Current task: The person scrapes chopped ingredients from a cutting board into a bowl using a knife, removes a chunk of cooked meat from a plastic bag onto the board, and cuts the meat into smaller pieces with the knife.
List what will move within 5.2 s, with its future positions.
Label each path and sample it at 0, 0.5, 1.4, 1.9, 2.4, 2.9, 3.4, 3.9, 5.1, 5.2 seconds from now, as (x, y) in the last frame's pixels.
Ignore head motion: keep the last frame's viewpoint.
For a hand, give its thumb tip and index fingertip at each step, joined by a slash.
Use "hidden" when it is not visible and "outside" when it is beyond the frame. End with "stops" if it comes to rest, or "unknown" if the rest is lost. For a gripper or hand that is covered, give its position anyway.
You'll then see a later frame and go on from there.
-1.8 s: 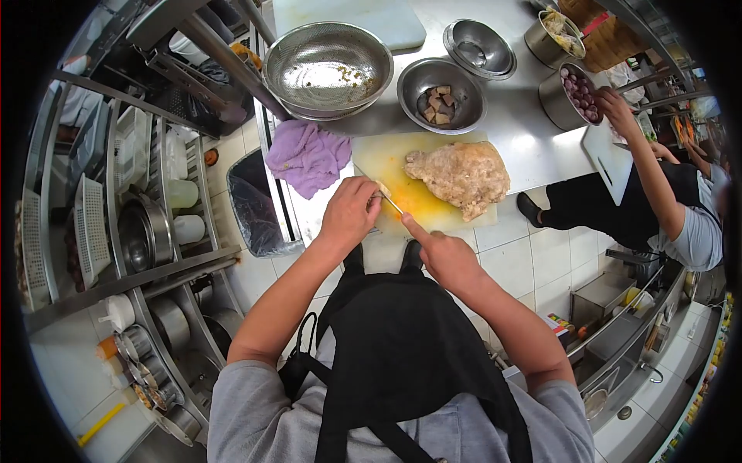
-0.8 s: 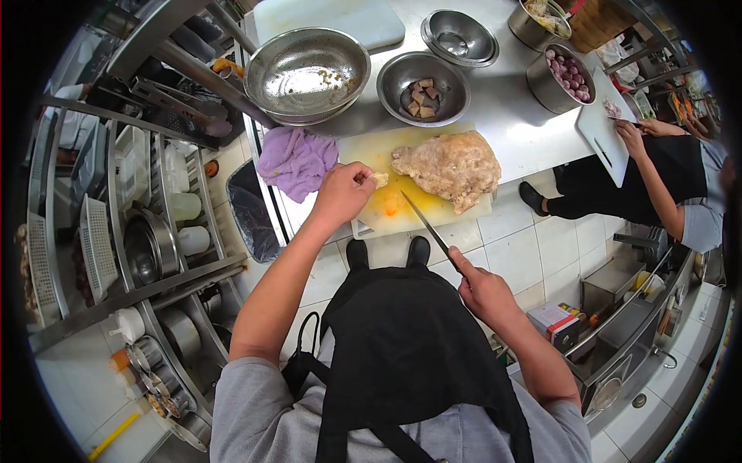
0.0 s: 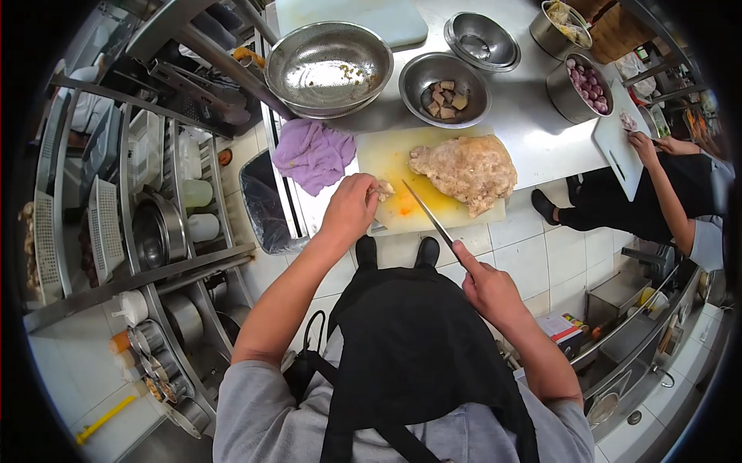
kitchen knife: (436, 221) (417, 219) (426, 229) (439, 222) (430, 215) (415, 198) (447, 236) (453, 244) (435, 221) (436, 222)
short strip of cooked meat: (384, 189) (386, 187) (391, 184) (399, 181) (402, 184) (405, 180) (422, 193) (425, 185) (404, 162) (438, 114)
left hand: (375, 196)/(372, 186) (383, 199)/(380, 190) (380, 206)/(376, 197) (391, 186)/(395, 173) (397, 192)/(395, 183) (398, 191)/(396, 183) (399, 197)/(421, 183) (413, 203)/(417, 192) (408, 172)/(407, 152) (427, 133)/(422, 105)
right hand: (467, 283)/(459, 243) (455, 275)/(439, 236) (465, 285)/(451, 247) (467, 284)/(461, 242) (461, 278)/(453, 236) (449, 257)/(439, 219) (485, 293)/(468, 260) (491, 299)/(473, 268) (469, 277)/(461, 242) (469, 280)/(461, 244)

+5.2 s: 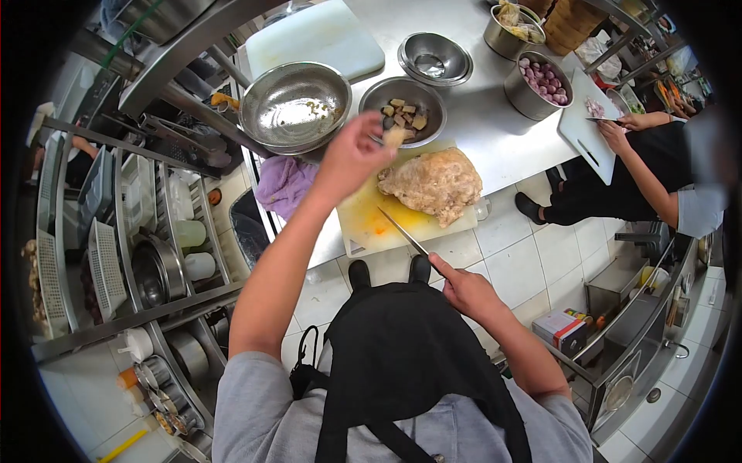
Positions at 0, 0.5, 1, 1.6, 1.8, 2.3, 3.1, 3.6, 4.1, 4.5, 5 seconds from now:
kitchen knife: (409, 237) (420, 246) (444, 256) (435, 252) (434, 252) (428, 247) (436, 250) (438, 249) (441, 252) (450, 277) (389, 234)
large chunk of cooked meat: (435, 183) (435, 183) (435, 184) (436, 183) (436, 183) (436, 183) (447, 198) (454, 211) (409, 188) (398, 197) (396, 198)
small meat scrap: hidden hidden (370, 185) (357, 185) (340, 195) (344, 126) (316, 108) (316, 108) (316, 108) (316, 108) hidden
left hand: (385, 156)/(378, 131) (374, 188)/(390, 167) (370, 189)/(376, 174) (360, 195)/(361, 183) (349, 202)/(344, 191) (352, 132)/(350, 115) (469, 202)/(469, 193) (437, 220)/(451, 213) (384, 221)/(392, 213) (357, 239)/(369, 225) (360, 242)/(369, 228)
right hand: (448, 287)/(435, 255) (460, 295)/(446, 263) (479, 304)/(466, 273) (473, 298)/(460, 269) (471, 297)/(457, 268) (465, 297)/(452, 265) (468, 294)/(452, 261) (472, 284)/(454, 256) (481, 295)/(465, 265) (481, 321)/(470, 291) (409, 302)/(406, 262)

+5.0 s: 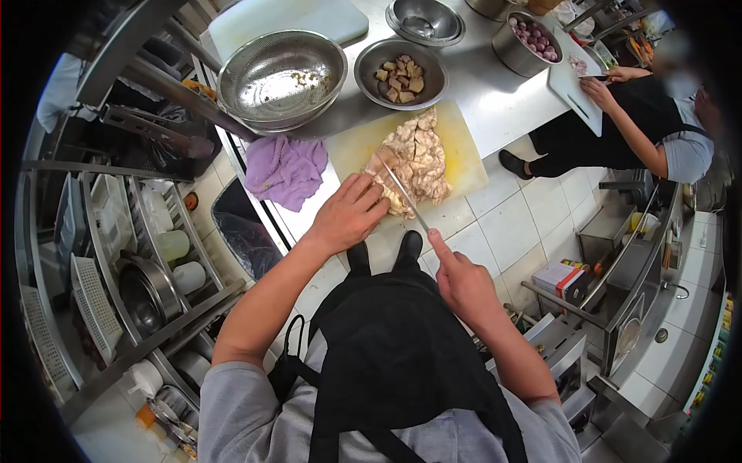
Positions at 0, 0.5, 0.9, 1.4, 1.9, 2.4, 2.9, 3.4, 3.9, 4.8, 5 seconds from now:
kitchen knife: (410, 204) (425, 194) (471, 206) (514, 191) (453, 196) (399, 191) (460, 179) (456, 176) (461, 182) (481, 208) (499, 205)
large chunk of cooked meat: (410, 163) (410, 163) (418, 165) (451, 142) (389, 166) (392, 165) (387, 157) (378, 158) stops
left hand: (377, 217)/(386, 200) (378, 212)/(388, 198) (391, 199)/(405, 185) (436, 175)/(432, 150) (358, 186)/(357, 176) (373, 214)/(372, 190) (421, 188)/(426, 165) (428, 184)/(438, 167) (428, 186)/(441, 162) (443, 174)/(452, 156) (452, 171)/(456, 165)
right hand: (441, 273)/(435, 231) (446, 271)/(446, 226) (478, 273)/(486, 232) (510, 251)/(523, 213) (473, 263)/(474, 221) (430, 258)/(425, 217) (475, 244)/(476, 204) (481, 243)/(475, 204) (488, 245)/(480, 205) (498, 270)/(499, 234) (506, 262)/(512, 226)

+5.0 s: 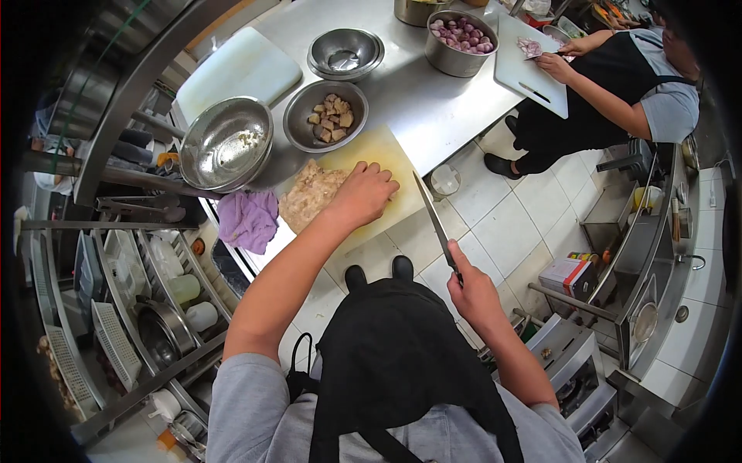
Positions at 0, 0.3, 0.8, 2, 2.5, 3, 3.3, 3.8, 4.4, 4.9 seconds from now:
kitchen knife: (436, 221) (437, 213) (419, 205) (358, 184) (368, 197) (401, 232) (422, 231) (428, 208) (406, 208) (410, 208)
small meat end piece: (386, 182) (392, 168) (329, 117) hidden hidden hidden hidden hidden hidden hidden
thick slice of cooked meat: hidden hidden hidden (368, 188) (368, 188) (368, 188) (374, 188) (389, 184) stops
left hand: (385, 197)/(389, 190) (394, 176)/(387, 171) (335, 119)/(325, 108) (357, 209)/(357, 195) (357, 212)/(358, 195) (358, 207)/(358, 190) (368, 183)/(369, 175) (381, 186)/(374, 182) (382, 198)/(376, 191) (384, 192)/(380, 188)
right hand: (453, 278)/(454, 241) (455, 266)/(454, 229) (448, 256)/(441, 220) (400, 242)/(380, 204) (407, 252)/(387, 218) (440, 285)/(423, 251) (451, 283)/(444, 249) (452, 260)/(447, 227) (441, 263)/(429, 228) (443, 265)/(432, 228)

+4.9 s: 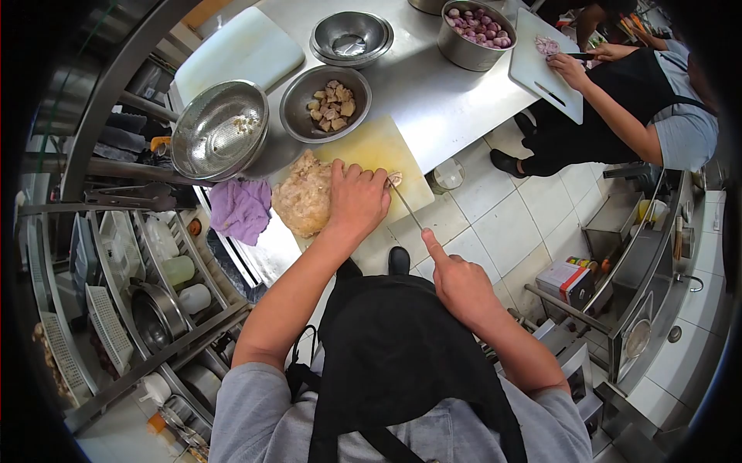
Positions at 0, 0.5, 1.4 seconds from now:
kitchen knife: (409, 210) (396, 194) (394, 204)
right hand: (439, 272)/(431, 232) (422, 252)/(414, 216) (427, 256)/(413, 220)

